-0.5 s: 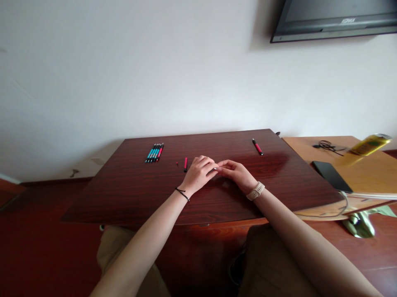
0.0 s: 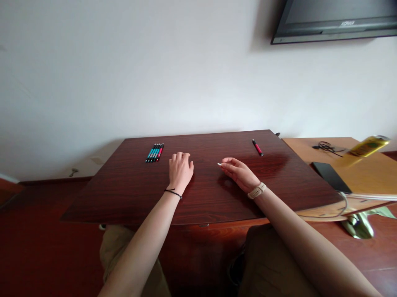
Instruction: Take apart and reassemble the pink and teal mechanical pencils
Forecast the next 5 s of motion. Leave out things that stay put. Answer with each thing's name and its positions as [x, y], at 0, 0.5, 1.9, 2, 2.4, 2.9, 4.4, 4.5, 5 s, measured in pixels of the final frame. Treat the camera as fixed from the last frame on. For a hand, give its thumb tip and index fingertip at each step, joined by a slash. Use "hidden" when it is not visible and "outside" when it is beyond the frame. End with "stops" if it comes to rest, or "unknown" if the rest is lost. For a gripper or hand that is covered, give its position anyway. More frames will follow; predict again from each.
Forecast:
pink mechanical pencil (barrel): [196, 164] [205, 165] [203, 164] [203, 164] [202, 160] [203, 162] [206, 165] stops
left hand: [193, 162]/[192, 158] [203, 167]/[207, 160] [207, 165]/[206, 164] [207, 164]/[206, 164] [201, 163]/[205, 160] [202, 164]/[206, 162] [208, 166]/[211, 163] [207, 166]/[210, 163] [209, 167]/[212, 165]
right hand: [223, 165]/[224, 162] [222, 164]/[225, 159] [231, 166]/[231, 167] [231, 165]/[231, 166] [227, 161]/[224, 161] [226, 162]/[223, 163] [221, 166]/[223, 163] [222, 164]/[223, 165] [222, 165]/[222, 167]

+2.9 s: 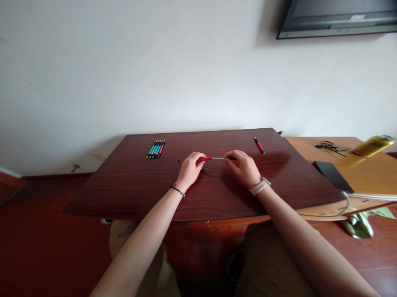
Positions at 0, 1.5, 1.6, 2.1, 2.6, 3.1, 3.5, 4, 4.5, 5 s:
pink mechanical pencil (barrel): [204, 159] [208, 161] [207, 161] [209, 163] [210, 165] [209, 162] [209, 162] [210, 164] [210, 164] [213, 159]
black pencil grip with thin inner tube: [226, 158] [224, 160] [223, 161] [221, 163] [222, 165] [221, 162] [222, 162] [222, 163] [222, 165] [224, 161]
left hand: [203, 161]/[207, 159] [209, 163]/[212, 160] [208, 163]/[211, 160] [210, 165]/[213, 163] [211, 166]/[215, 164] [209, 163]/[212, 161] [210, 164]/[213, 161] [211, 165]/[214, 162] [211, 166]/[215, 163] [202, 155]/[210, 156]
right hand: [227, 159]/[224, 160] [223, 163]/[224, 160] [224, 162]/[224, 162] [223, 162]/[223, 164] [222, 163]/[222, 171] [225, 160]/[226, 168] [223, 163]/[224, 164] [224, 161]/[225, 170] [223, 160]/[226, 172] [225, 160]/[224, 166]

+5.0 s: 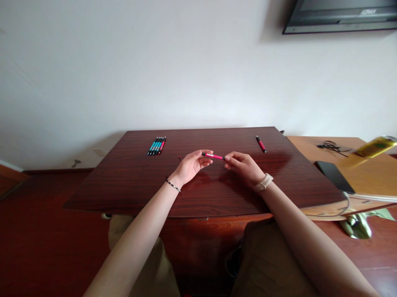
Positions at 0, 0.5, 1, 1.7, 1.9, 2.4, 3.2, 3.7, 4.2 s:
pink mechanical pencil (barrel): [214, 156] [217, 152] [236, 154] [218, 151] [218, 152] [215, 152] stops
black pencil grip with thin inner tube: [225, 158] [227, 154] [231, 165] [227, 151] [227, 151] [224, 152] [224, 153] stops
small pencil end cap: [180, 158] [180, 158] [189, 156] [201, 153] stops
left hand: [203, 152]/[211, 153] [200, 152]/[206, 151] [179, 156]/[181, 152] [200, 154]/[198, 151] [200, 154]/[197, 152] [199, 153]/[197, 151] [199, 154]/[196, 152] [199, 153]/[197, 151] [198, 155]/[203, 152]
right hand: [226, 158]/[225, 163] [229, 155]/[228, 157] [237, 148]/[236, 148] [229, 149]/[229, 150] [227, 150]/[228, 151] [225, 152]/[226, 152] [225, 153]/[226, 152] [224, 154]/[224, 153] [224, 155]/[223, 154]

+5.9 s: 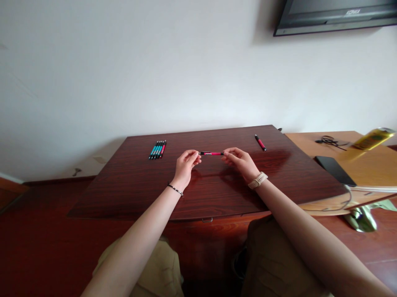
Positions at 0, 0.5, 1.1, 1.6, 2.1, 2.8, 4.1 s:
right hand: [225, 153]/[225, 154] [225, 153]/[225, 153] [226, 152]/[226, 156] [226, 152]/[225, 158] [225, 153]/[224, 156] [225, 154]/[225, 157] [226, 152]/[227, 163]

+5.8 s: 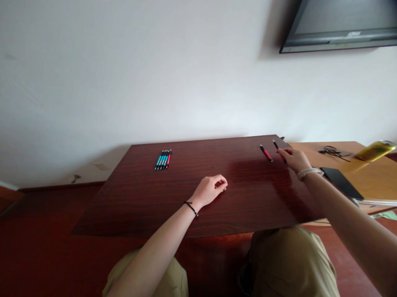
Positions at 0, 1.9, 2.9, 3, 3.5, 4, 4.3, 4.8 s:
left hand: [227, 186]/[227, 188] [226, 184]/[226, 187] [226, 184]/[226, 187] [226, 184]/[227, 187] [226, 184]/[226, 187] [224, 183]/[225, 186] [186, 166]/[185, 165] [168, 166]/[166, 166]

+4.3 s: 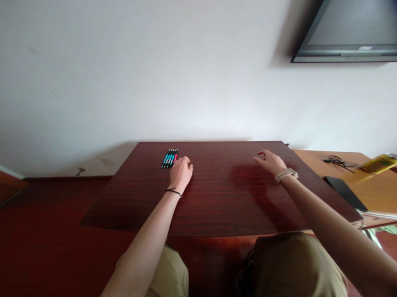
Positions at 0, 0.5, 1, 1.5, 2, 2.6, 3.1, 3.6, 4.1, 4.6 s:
pink mechanical pencil: [176, 157] [175, 158] [210, 166] [229, 171] [229, 171] [227, 173] [227, 173] [230, 172] stops
left hand: [192, 166]/[192, 164] [174, 164]/[172, 165] [196, 169]/[196, 171] [213, 173]/[212, 173] [212, 171]/[211, 171] [210, 168]/[206, 180] [210, 168]/[206, 180] [203, 166]/[200, 176] [194, 172]/[197, 173] [202, 173]/[205, 169]
right hand: [254, 157]/[259, 155] [238, 173]/[237, 171] [228, 181]/[226, 165] [233, 169]/[230, 166] [233, 168]/[231, 171] stops

